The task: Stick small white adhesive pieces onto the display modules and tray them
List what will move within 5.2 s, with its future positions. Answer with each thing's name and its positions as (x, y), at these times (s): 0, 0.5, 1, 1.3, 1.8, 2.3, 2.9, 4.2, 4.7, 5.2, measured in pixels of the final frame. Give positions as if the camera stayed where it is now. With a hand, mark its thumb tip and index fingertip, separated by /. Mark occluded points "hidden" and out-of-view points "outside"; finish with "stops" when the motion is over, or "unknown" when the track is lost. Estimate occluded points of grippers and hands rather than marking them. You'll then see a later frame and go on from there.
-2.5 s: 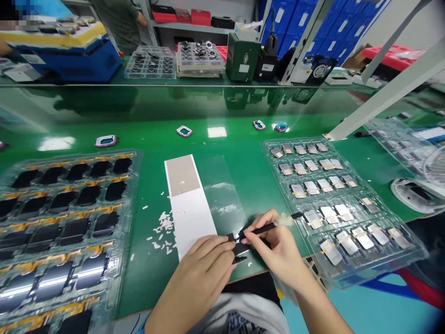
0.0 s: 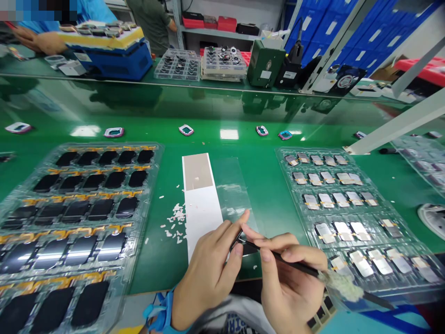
black tweezers with a whitish wad: (309, 271) (307, 268) (305, 268) (306, 269) (308, 274) (311, 277) (310, 272) (444, 255) (438, 245) (444, 265)
silver-backed display module: (238, 239) (237, 239) (237, 239) (237, 239) (238, 239) (238, 241) (238, 241) (393, 227) (381, 230) (381, 230)
silver-backed display module: (391, 228) (391, 228) (391, 228) (391, 228) (391, 228) (391, 228) (391, 228) hidden (393, 226) (386, 243)
right hand: (267, 245)/(286, 260) (268, 245)/(287, 260) (267, 246)/(286, 258) (266, 246)/(287, 260) (267, 248)/(288, 261) (266, 250)/(284, 264) (265, 248)/(285, 261) (399, 224)/(409, 239) (399, 232)/(390, 224) (379, 241)/(373, 237)

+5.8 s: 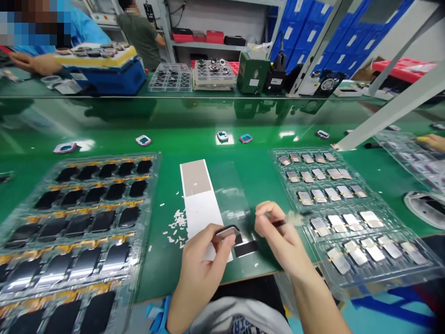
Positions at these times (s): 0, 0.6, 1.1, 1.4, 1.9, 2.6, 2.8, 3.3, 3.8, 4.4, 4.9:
black tweezers with a whitish wad: (284, 222) (272, 221) (269, 219) (280, 217) (289, 232) (289, 242) (288, 242) (285, 241) (285, 239) (286, 241) (284, 244)
silver-backed display module: (227, 232) (235, 236) (235, 235) (235, 237) (229, 238) (227, 230) stops
left hand: (232, 235)/(234, 240) (236, 257)/(245, 257) (236, 256)/(244, 256) (236, 250)/(244, 251) (234, 238)/(243, 227) (230, 234)/(235, 204) stops
right hand: (261, 217)/(256, 220) (251, 227)/(253, 226) (249, 225)/(254, 224) (261, 219)/(268, 219) (261, 230)/(269, 230) (251, 233)/(260, 237) (250, 232)/(259, 236) (249, 232)/(258, 235) (249, 232)/(257, 234) (248, 233)/(256, 235) (246, 234)/(253, 237)

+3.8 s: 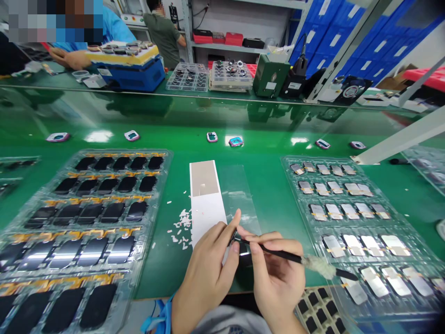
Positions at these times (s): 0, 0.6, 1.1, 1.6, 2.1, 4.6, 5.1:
black tweezers with a whitish wad: (298, 259) (299, 261) (296, 264) (296, 263) (307, 258) hidden hidden
left hand: (234, 241)/(241, 211) (231, 241)/(241, 211) (233, 241)/(241, 210) (232, 240)/(241, 210) (230, 241)/(238, 214) outside/(142, 303) (109, 290)/(104, 286)
right hand: (257, 243)/(266, 248) (255, 245)/(265, 249) (254, 246)/(261, 251) (253, 246)/(260, 253) (271, 240)/(266, 238) unknown

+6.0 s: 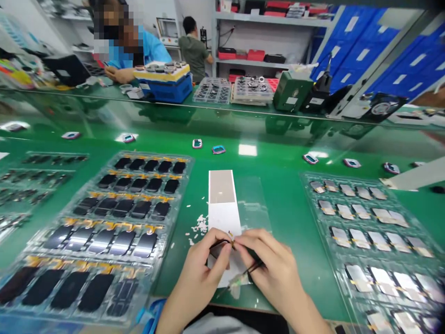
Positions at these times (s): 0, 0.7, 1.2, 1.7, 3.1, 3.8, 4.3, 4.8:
black tweezers with a whitish wad: (249, 271) (243, 226) (258, 216) (265, 215) (265, 227) (265, 228) (298, 231) (304, 253)
display module with orange flex cable: (221, 247) (228, 260) (225, 237) (227, 236) (228, 239) (228, 241) (239, 242) (252, 259)
left hand: (230, 243)/(232, 250) (234, 257)/(236, 260) (229, 231)/(229, 232) (229, 228)/(229, 231) (230, 232)/(231, 235) (236, 240)/(231, 234) (240, 242)/(239, 241) (251, 255)/(251, 259)
right hand: (240, 246)/(233, 242) (243, 226)/(242, 231) (233, 216)/(238, 224) (235, 223)/(238, 228) (234, 234)/(240, 240) (235, 234)/(239, 243) (293, 228)/(275, 242) (280, 253)/(285, 252)

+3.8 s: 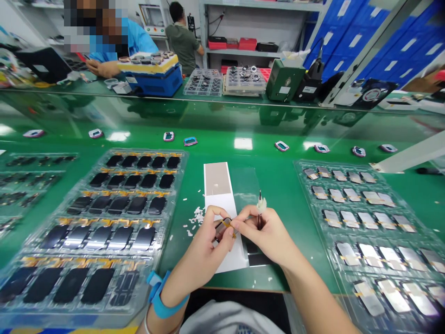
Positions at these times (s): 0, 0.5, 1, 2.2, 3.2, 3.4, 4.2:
black tweezers with a whitish wad: (260, 214) (291, 214) (297, 235) (248, 177) (284, 201) (283, 217) (281, 215)
display module with orange flex cable: (224, 228) (234, 228) (245, 242) (226, 214) (223, 215) (222, 220) (222, 221)
small beige adhesive patch: hidden hidden (229, 191) (229, 191) (230, 211) (225, 220) (224, 221)
left hand: (232, 227)/(228, 222) (237, 230)/(235, 229) (247, 241)/(248, 244) (226, 216)/(231, 212) (224, 211)/(225, 212) (217, 213)/(224, 212) (219, 215)/(224, 215)
right hand: (231, 221)/(236, 230) (286, 212)/(270, 226) (275, 237)/(280, 235) (234, 178)/(239, 178) (258, 196)/(269, 197) (253, 212)/(264, 214) (253, 210)/(262, 212)

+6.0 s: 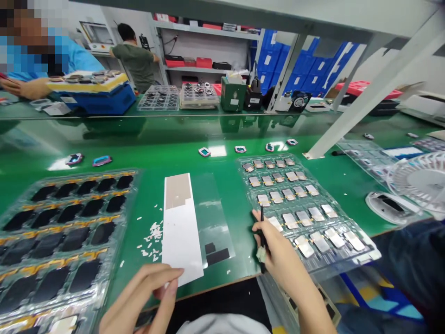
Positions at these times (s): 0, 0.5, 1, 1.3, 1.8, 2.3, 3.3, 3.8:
black tweezers with a whitish wad: (262, 237) (348, 247) (339, 245) (309, 239) (243, 228) (243, 227) (235, 230) (231, 230)
silver-backed display module: (297, 259) (297, 259) (249, 260) (217, 261) (205, 248) (206, 247) (191, 228) (187, 229)
right hand: (261, 238)/(250, 233) (329, 229)/(316, 219) (327, 223)/(317, 209) (280, 230)/(289, 230) (229, 234)/(232, 230) (229, 230)/(235, 229) (213, 226)/(224, 226) (211, 226)/(219, 226)

